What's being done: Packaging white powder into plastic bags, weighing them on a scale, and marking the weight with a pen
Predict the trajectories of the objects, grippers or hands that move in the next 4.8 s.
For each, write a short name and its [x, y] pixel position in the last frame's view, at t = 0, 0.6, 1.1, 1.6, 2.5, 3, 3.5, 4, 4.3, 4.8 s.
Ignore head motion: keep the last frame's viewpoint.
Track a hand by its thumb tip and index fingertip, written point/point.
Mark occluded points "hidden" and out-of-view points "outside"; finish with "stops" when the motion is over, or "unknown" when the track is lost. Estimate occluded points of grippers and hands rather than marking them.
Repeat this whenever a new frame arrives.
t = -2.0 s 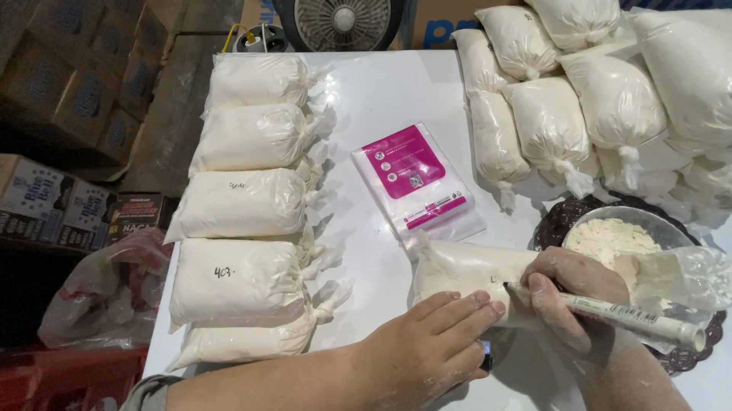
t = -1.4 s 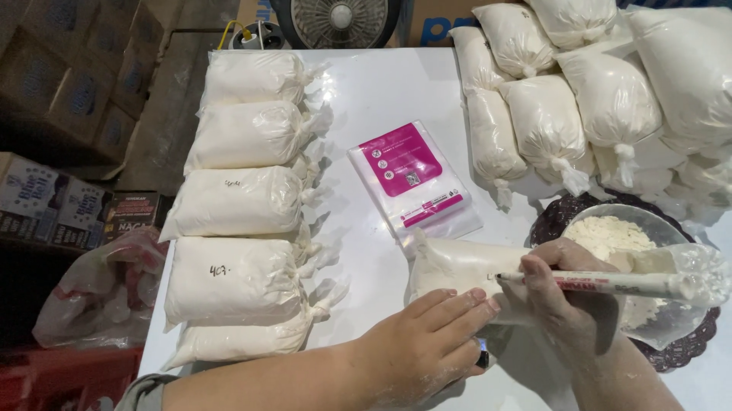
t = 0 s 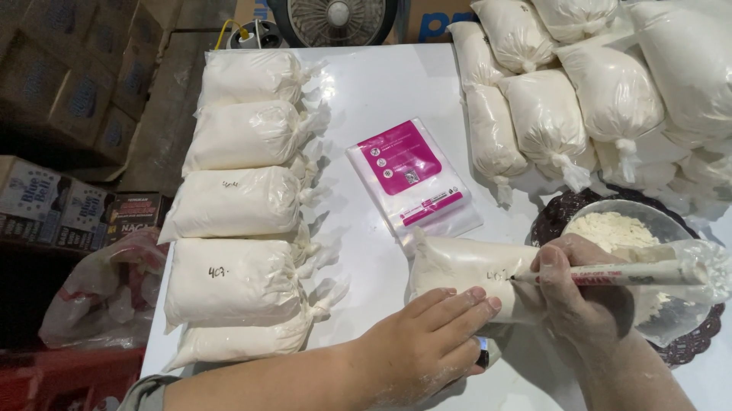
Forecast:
white marker pen: [612, 275] [664, 378] [591, 402] [576, 299] [281, 240] [301, 168] [290, 80] [658, 107] [625, 268] [722, 355]
black marker cap: [482, 357] [489, 373] [480, 388] hidden hidden hidden hidden hidden hidden hidden
bag of white powder marked 402: [471, 274] [486, 286] [486, 286] [482, 293] [175, 232] [200, 247] stops
bag of white powder marked 404: [244, 135] [244, 135] [244, 135] [244, 135] [244, 135] [244, 135] [230, 123] [423, 165] [493, 283] [503, 312]
left hand: [489, 361]/[459, 350] [489, 381]/[483, 357] outside/[466, 393] [447, 305]/[414, 223] outside [92, 170]/[89, 142] [176, 106]/[188, 117] [191, 279]/[281, 149] [412, 304]/[437, 267] [451, 363]/[450, 293]
right hand: [549, 251]/[538, 282] [640, 376]/[572, 371] [503, 363]/[487, 373] [596, 329]/[561, 258] [284, 255]/[234, 145] [290, 199]/[270, 126] [265, 112]/[285, 109] [554, 148]/[554, 122] [575, 286]/[561, 269] [668, 323]/[623, 293]

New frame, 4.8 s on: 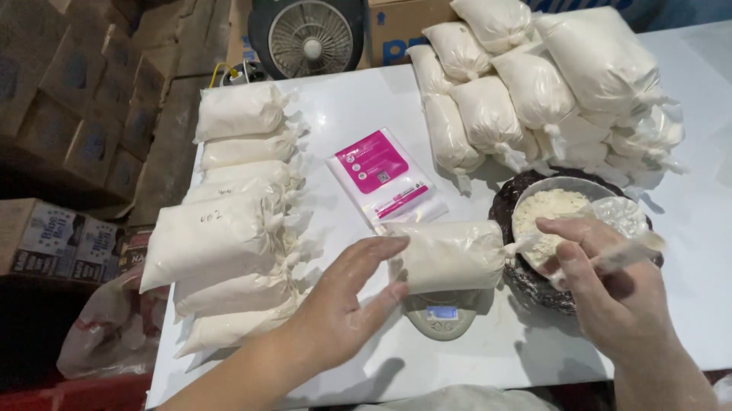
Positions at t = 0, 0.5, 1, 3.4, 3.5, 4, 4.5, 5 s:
white marker pen: [606, 261] [552, 282] [586, 202] [569, 178] [552, 170] [507, 200] [520, 211] [514, 219]
black marker cap: hidden [452, 311] [441, 301] [447, 311] [445, 295] [443, 317] [433, 263] [403, 267]
bag of white powder marked 404: [448, 256] [441, 251] [441, 251] [433, 240] [432, 229] [426, 246] [428, 234] [428, 234]
left hand: [401, 287]/[403, 242] [461, 323]/[444, 317] [446, 312]/[420, 312] [447, 312]/[433, 301] [444, 310]/[431, 302] [440, 316]/[428, 311] [438, 277]/[450, 270] [439, 267]/[439, 272]
right hand: [565, 243]/[539, 231] [510, 272]/[484, 289] [553, 210]/[545, 181] [520, 193]/[504, 202] [536, 185]/[511, 196] [514, 187]/[495, 208] [501, 221]/[477, 229] [480, 235]/[467, 239]

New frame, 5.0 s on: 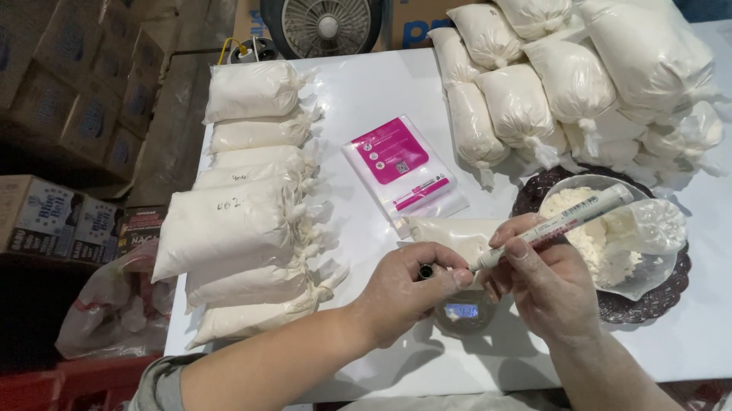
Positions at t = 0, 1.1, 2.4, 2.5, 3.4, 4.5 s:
white marker pen: [551, 227] [539, 228] [556, 237] [559, 231] [568, 243] [573, 235]
left hand: [465, 274]/[463, 278] [470, 288]/[472, 290] [443, 283]/[471, 258] [445, 282]/[470, 258] [443, 286]/[468, 259] [445, 297]/[466, 265]
right hand: [514, 242]/[496, 245] [526, 232]/[501, 250] [501, 226]/[504, 247] [503, 219]/[508, 245] [511, 224]/[509, 244] [520, 218]/[514, 242]

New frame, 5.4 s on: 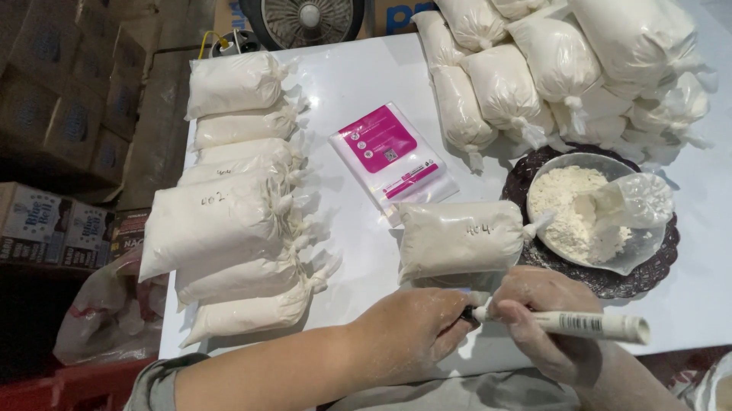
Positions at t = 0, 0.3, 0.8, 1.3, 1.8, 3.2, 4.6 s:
white marker pen: [563, 322] [561, 327] [536, 239] [513, 211] [283, 76] [268, 58] [555, 225]
bag of white powder marked 404: [461, 237] [461, 237] [462, 246] [434, 231] [210, 91] [227, 134] [227, 134]
bag of white powder marked 404: [234, 85] [234, 85] [234, 85] [234, 85] hidden [229, 86] [462, 251]
left hand: [473, 325]/[468, 324] [469, 344]/[451, 338] [427, 282]/[397, 199] [358, 265]/[343, 182] [127, 100]/[101, 39] [183, 88]/[196, 111] [419, 297]/[426, 244]
right hand: [511, 301]/[497, 317] [504, 310]/[483, 329] [541, 259]/[523, 206] [516, 243]/[498, 216] [286, 111]/[285, 91] [246, 72]/[271, 70] [522, 239]/[511, 218]

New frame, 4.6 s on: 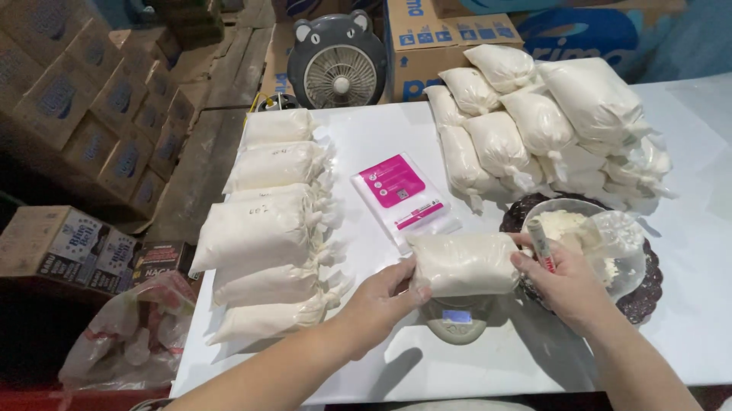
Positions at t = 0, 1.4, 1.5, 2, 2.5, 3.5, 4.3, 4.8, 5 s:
white marker pen: [541, 245] [593, 223] [581, 216] [522, 233] [528, 230] [535, 232] [538, 237] [551, 273] [537, 265]
black marker cap: hidden [491, 332] [488, 324] [479, 302] [479, 301] [477, 298] [477, 297] [467, 280] [462, 283]
bag of white powder marked 404: [463, 264] [464, 253] [462, 246] [453, 249] [452, 251] [454, 253] [457, 255] [464, 257] [464, 257]
left hand: [426, 290]/[433, 254] [487, 334]/[492, 336] [485, 327]/[487, 319] [476, 294]/[467, 299] [477, 296]/[467, 298] [476, 292]/[464, 297] [478, 293]/[463, 294] [467, 285]/[466, 274] [463, 286]/[464, 277]
right hand: [514, 256]/[505, 241] [586, 220]/[558, 227] [528, 231]/[526, 209] [482, 239]/[484, 247] [487, 237]/[486, 245] [491, 237]/[492, 244] [499, 250]/[496, 252] [541, 271]/[505, 298] [497, 265]/[477, 286]

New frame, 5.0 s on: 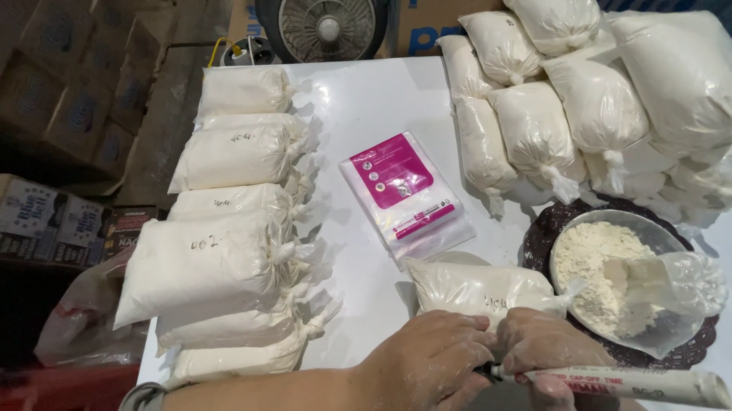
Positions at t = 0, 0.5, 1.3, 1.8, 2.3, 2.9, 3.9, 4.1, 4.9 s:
white marker pen: [612, 382] outside [609, 307] outside [275, 48] [290, 122] [288, 111] [271, 207] [259, 26]
black marker cap: [485, 370] [527, 373] [583, 378] hidden hidden hidden hidden hidden hidden
bag of white powder marked 402: [199, 266] [199, 266] [199, 266] [199, 266] [199, 266] [199, 266] [199, 266] [193, 271] [194, 84]
bag of white powder marked 404: [232, 156] [232, 156] [232, 156] [232, 156] [232, 156] [232, 157] [212, 157] stops
bag of white powder marked 404: [480, 293] [480, 293] [489, 322] [188, 34] [223, 88] [191, 92] [191, 92] [191, 92] hidden
left hand: [488, 380]/[488, 355] outside/[497, 373] [428, 357]/[408, 257] [102, 63]/outside [188, 107]/[170, 73] [182, 171]/[189, 182] [140, 162]/[160, 160] [118, 229]/[155, 220] [142, 62]/[144, 61]
right hand: [549, 379]/[508, 377] outside/[533, 394] [572, 310]/[543, 277] [291, 34]/[284, 7] [274, 73]/[282, 83] [286, 161]/[285, 149] [279, 144]/[285, 127] [241, 243]/[252, 214] [245, 42]/[261, 61]

